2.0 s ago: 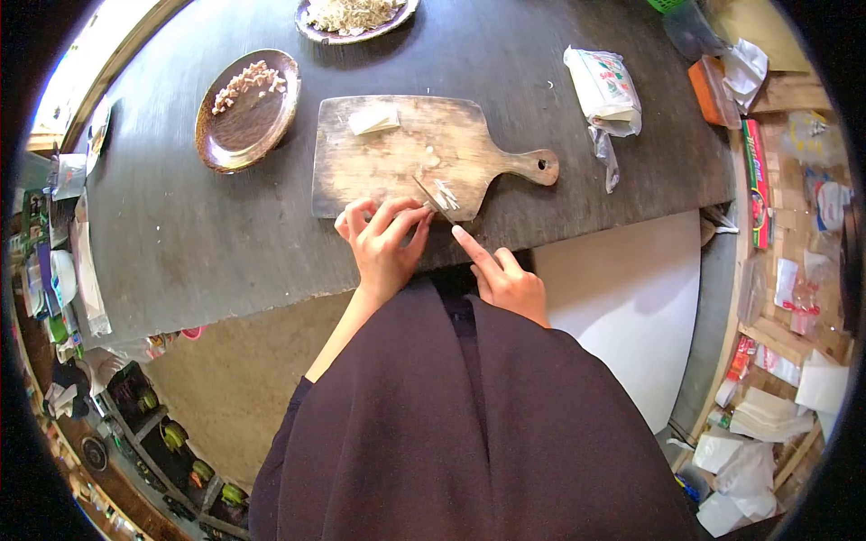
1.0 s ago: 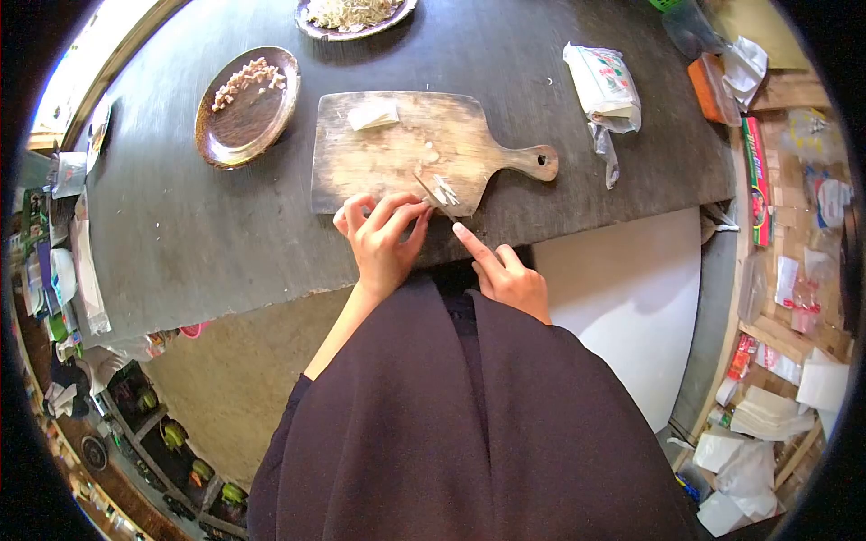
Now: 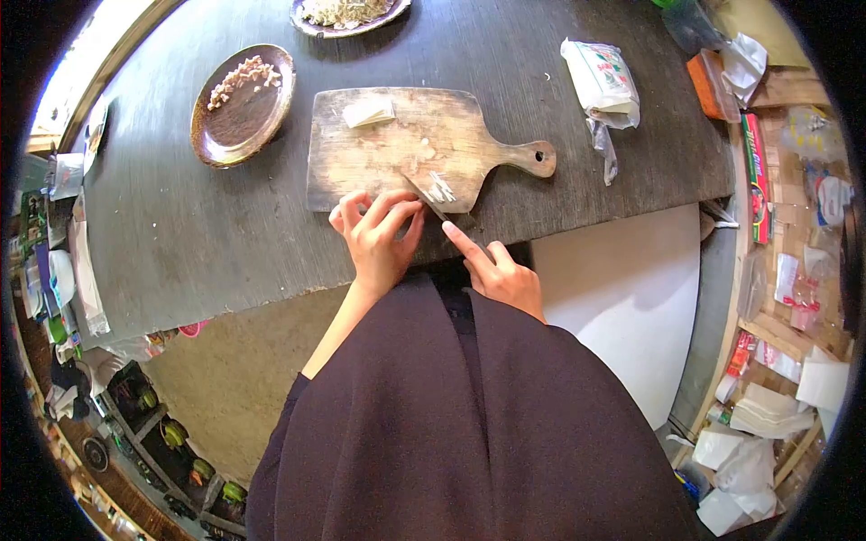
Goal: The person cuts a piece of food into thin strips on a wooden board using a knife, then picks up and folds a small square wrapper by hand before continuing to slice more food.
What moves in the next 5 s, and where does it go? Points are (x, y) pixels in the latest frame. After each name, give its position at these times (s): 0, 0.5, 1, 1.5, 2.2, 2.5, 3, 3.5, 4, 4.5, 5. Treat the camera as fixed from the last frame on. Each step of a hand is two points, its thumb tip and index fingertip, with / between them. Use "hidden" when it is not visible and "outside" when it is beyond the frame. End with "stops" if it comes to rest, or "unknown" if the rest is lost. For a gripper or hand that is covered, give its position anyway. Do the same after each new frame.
kitchen knife with dark handle: (440, 216) (441, 219) (443, 222) (441, 216) (437, 214) (442, 219) (443, 222) (454, 206) (459, 206) (472, 183) (467, 130)
thin white wrapper strips: (440, 188) (440, 188) (440, 188) (440, 188) (440, 188) (440, 188) (440, 188) (442, 182) (468, 174) stops
left hand: (417, 212)/(417, 206) (416, 213)/(416, 207) (414, 215)/(415, 207) (415, 212)/(415, 206) (414, 212)/(416, 206) (417, 211)/(417, 207) (418, 213)/(417, 208) (418, 211)/(420, 203) (378, 170)/(376, 163) (362, 119)/(355, 107) (379, 119)/(375, 115)
right hand: (477, 265)/(448, 226) (477, 269)/(449, 230) (468, 269)/(449, 232) (463, 264)/(447, 225) (463, 263)/(445, 225) (467, 268)/(451, 227) (467, 271)/(451, 228) (476, 258)/(462, 216) (485, 255)/(470, 212) (486, 216)/(483, 161) (487, 170)/(489, 113)

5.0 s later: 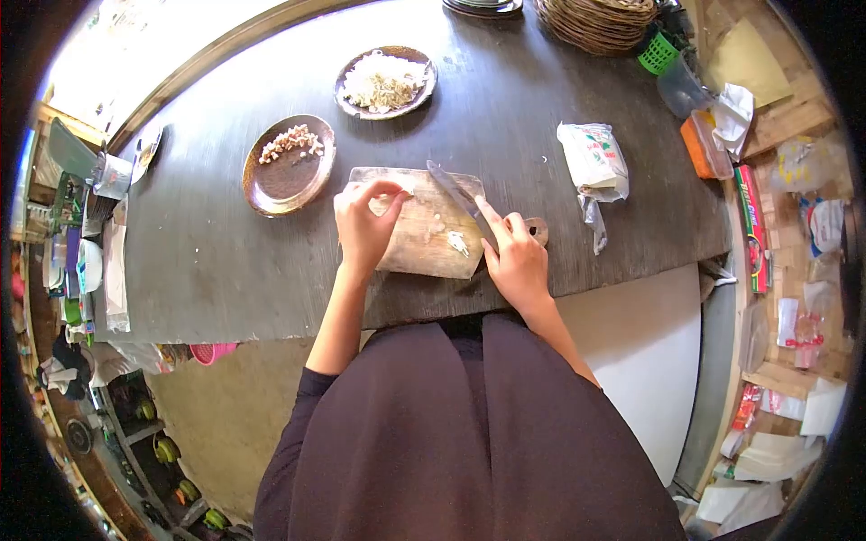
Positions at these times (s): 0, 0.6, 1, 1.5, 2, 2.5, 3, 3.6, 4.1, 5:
kitchen knife with dark handle: (470, 208) (468, 207) (468, 207) (468, 207) (468, 207) (468, 207) (468, 207) (468, 207) (468, 207) (484, 237)
small pale square wrapper: (396, 191) (478, 233) (478, 243) (482, 245) (484, 257) (486, 257) (481, 250) (464, 252) (433, 255) (423, 247)
left hand: (401, 196)/(398, 192) (458, 241)/(460, 231) (457, 253)/(472, 240) (467, 251)/(467, 238) (468, 258)/(466, 245) unknown
right hand: (485, 242)/(487, 195) (489, 236)/(488, 236) (487, 244)/(485, 243) (484, 251)/(488, 240) (482, 262)/(490, 253) (491, 260)/(496, 246) (490, 252)/(497, 248) (467, 253)/(473, 248) (461, 255)/(467, 237) (506, 271)/(507, 236)

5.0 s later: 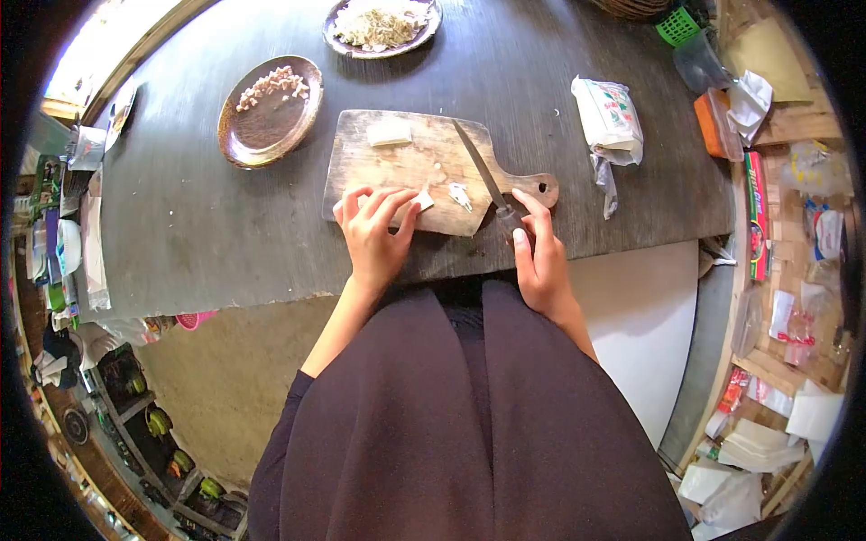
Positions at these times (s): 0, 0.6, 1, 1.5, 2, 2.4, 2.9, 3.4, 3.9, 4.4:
kitchen knife with dark handle: (494, 192) (473, 219) (474, 230) (469, 230) (465, 232) (467, 233) (464, 233) (463, 232) (458, 225) (455, 223)
small pale square wrapper: (422, 200) (425, 202) (436, 210) stops
left hand: (415, 206)/(414, 195) (422, 213)/(419, 200) (435, 224)/(434, 213) stops
right hand: (517, 231)/(519, 193) (501, 255)/(503, 214) (493, 269)/(493, 227) (492, 272)/(482, 232) (487, 275)/(472, 240) (488, 277)/(473, 242) (487, 275)/(470, 242) (484, 272)/(469, 240) (481, 268)/(464, 235) (482, 265)/(462, 232)

